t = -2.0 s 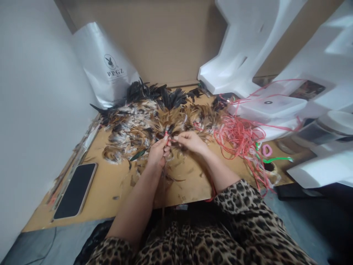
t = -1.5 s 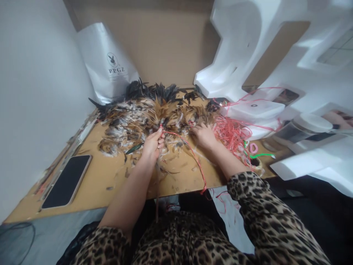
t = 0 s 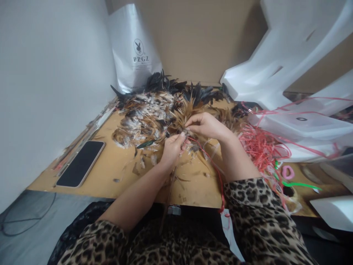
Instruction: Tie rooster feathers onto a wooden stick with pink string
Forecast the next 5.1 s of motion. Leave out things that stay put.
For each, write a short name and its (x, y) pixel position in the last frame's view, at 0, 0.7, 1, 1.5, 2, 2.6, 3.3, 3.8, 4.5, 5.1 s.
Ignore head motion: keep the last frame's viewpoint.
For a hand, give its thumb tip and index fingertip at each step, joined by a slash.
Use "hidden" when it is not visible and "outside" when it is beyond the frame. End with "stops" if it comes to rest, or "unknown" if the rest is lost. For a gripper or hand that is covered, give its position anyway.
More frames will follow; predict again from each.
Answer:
wooden stick with tied rooster feathers: (184, 128) (178, 123) (179, 123) (180, 125) (180, 126) (176, 124) (180, 124) (182, 122) (183, 121) (180, 125)
length of pink string: (213, 163) (207, 166) (204, 168) (203, 170) (204, 171) (204, 177) (212, 182) (204, 179) (206, 174) (209, 163)
small tuft of brown feathers: (186, 121) (178, 114) (180, 113) (182, 114) (181, 115) hidden hidden hidden hidden hidden
left hand: (186, 131)/(188, 141) (180, 127)/(181, 137) (181, 129)/(182, 139) (181, 129)/(183, 136) (183, 130)/(182, 139) (176, 133)/(178, 138) (178, 137)/(179, 126) (182, 130)/(183, 129) (185, 127)/(183, 130) (179, 129)/(179, 129)
right hand: (188, 129)/(185, 129) (187, 128)/(189, 128) (179, 128)/(183, 133) (183, 128)/(188, 130) (181, 129)/(186, 131) (177, 133)/(179, 139) (180, 132)/(178, 135) (181, 130)/(181, 131) (183, 129)/(184, 133) (214, 126)/(213, 129)

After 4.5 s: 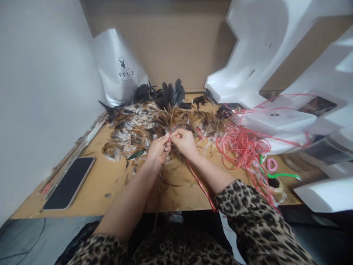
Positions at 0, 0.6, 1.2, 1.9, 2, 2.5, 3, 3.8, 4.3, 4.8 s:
wooden stick with tied rooster feathers: (169, 128) (167, 132) (165, 131) (165, 131) (165, 131) (169, 133) (168, 134) (168, 134) (167, 134) (162, 132)
length of pink string: (196, 177) (198, 165) (195, 168) (194, 166) (194, 165) (198, 169) (198, 175) (190, 176) stops
brown feather tuft with pink-tied base: (197, 121) (196, 122) (194, 121) (194, 120) (191, 120) (169, 125) (169, 126) (167, 126) hidden hidden
left hand: (172, 133)/(170, 136) (166, 136)/(167, 136) (163, 136)/(165, 135) (163, 136)/(165, 136) (164, 136)/(165, 136) (168, 138)/(169, 139) (169, 139)/(168, 140) (169, 137)/(169, 142) (169, 137)/(169, 143) (163, 139)/(165, 143)
right hand: (170, 136)/(171, 139) (200, 129)/(201, 132) (201, 129)/(202, 130) (197, 126)/(200, 126) (191, 128)/(193, 128) (173, 134)/(174, 133) (167, 138)/(169, 138) (167, 140)/(172, 143) unknown

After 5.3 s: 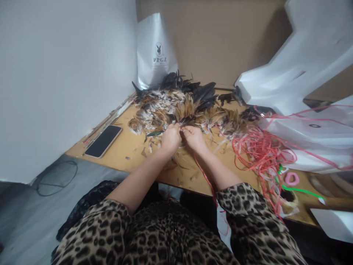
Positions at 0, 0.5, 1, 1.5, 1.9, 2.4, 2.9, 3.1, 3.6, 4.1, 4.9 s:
wooden stick with tied rooster feathers: (183, 124) (183, 121) (186, 121) (185, 123) (183, 124) (184, 124) (191, 121) (191, 122) (190, 121) stops
length of pink string: (203, 172) (201, 169) (201, 169) (200, 167) (200, 169) (199, 170) (203, 166) (204, 166) (202, 161) (201, 161) (204, 166)
left hand: (178, 129)/(180, 129) (181, 136)/(183, 124) (184, 124)/(185, 128) (184, 129)/(183, 139) (180, 130)/(181, 134) (181, 131)/(182, 132) (190, 128)/(192, 129) (190, 126)/(192, 129) (192, 124)/(192, 128) (193, 127)/(192, 127) (189, 126)/(187, 127)
right hand: (183, 130)/(181, 135) (181, 127)/(184, 132) (186, 125)/(188, 127) (183, 127)/(186, 130) (183, 131)/(183, 133) (183, 129)/(184, 130) (191, 127)/(193, 133) (192, 128)/(191, 133) (190, 126)/(190, 130) stops

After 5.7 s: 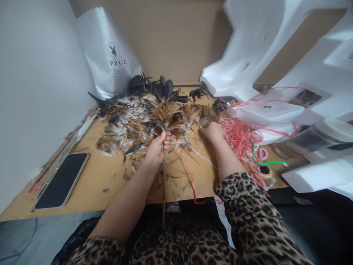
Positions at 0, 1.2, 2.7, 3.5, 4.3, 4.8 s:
wooden stick with tied rooster feathers: (165, 128) (165, 128) (170, 130) (168, 129) (168, 150) hidden
length of pink string: (188, 168) (190, 163) (192, 165) (186, 169) (213, 184) (215, 182)
small tuft of golden-brown feathers: (206, 117) (171, 123) (172, 120) (171, 118) hidden hidden
left hand: (167, 131)/(167, 134) (168, 132)/(168, 135) (172, 133)/(172, 136) (173, 133)/(172, 138) (161, 156)/(163, 158) unknown
right hand: (201, 129)/(204, 130) (173, 135)/(178, 138) (173, 132)/(177, 134) (169, 135)/(171, 137) (170, 153)/(173, 155) (161, 152)/(164, 150)

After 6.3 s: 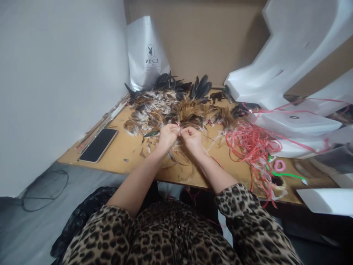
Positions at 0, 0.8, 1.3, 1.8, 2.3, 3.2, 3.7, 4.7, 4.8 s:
wooden stick with tied rooster feathers: (181, 124) (190, 121) (191, 120) (184, 118) (184, 117) stops
length of pink string: (212, 158) (212, 196) (216, 190) (214, 139) (217, 146) (205, 193) stops
brown feather tuft with white base: hidden hidden (225, 115) (225, 115) (228, 118) (185, 109) (185, 107) stops
left hand: (180, 129)/(180, 129) (191, 124)/(193, 128) (191, 126)/(191, 128) (182, 125)/(183, 122) (182, 125)/(182, 123) (184, 125)/(183, 124) (184, 120)/(184, 125) stops
right hand: (181, 131)/(181, 134) (190, 128)/(192, 131) (189, 126)/(192, 128) (218, 127)/(218, 132) (228, 127)/(230, 130) (188, 115)/(192, 119) (186, 117)/(190, 119) (187, 121)/(188, 126) (185, 123)/(186, 128)

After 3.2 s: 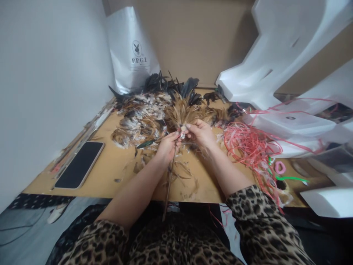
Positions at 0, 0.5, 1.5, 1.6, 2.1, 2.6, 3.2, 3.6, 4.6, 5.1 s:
length of pink string: (214, 214) (213, 214) (212, 214) (213, 214) (214, 217) (218, 226) (226, 233) (226, 234) (220, 227) (217, 222)
left hand: (181, 134)/(180, 132) (181, 129)/(182, 133) (182, 130)/(180, 133) (182, 130)/(180, 133) (185, 131)/(182, 137) (183, 130)/(180, 134) (182, 134)/(185, 128) (182, 137)/(187, 130) (184, 136)/(186, 143) (180, 133)/(180, 141)
right hand: (186, 124)/(191, 127) (184, 125)/(188, 126) (185, 130)/(186, 134) (183, 132)/(184, 137) (183, 134)/(185, 136) (180, 132)/(184, 137) (184, 132)/(191, 139) (183, 133)/(192, 139) (183, 136)/(186, 142) (179, 137)/(183, 140)

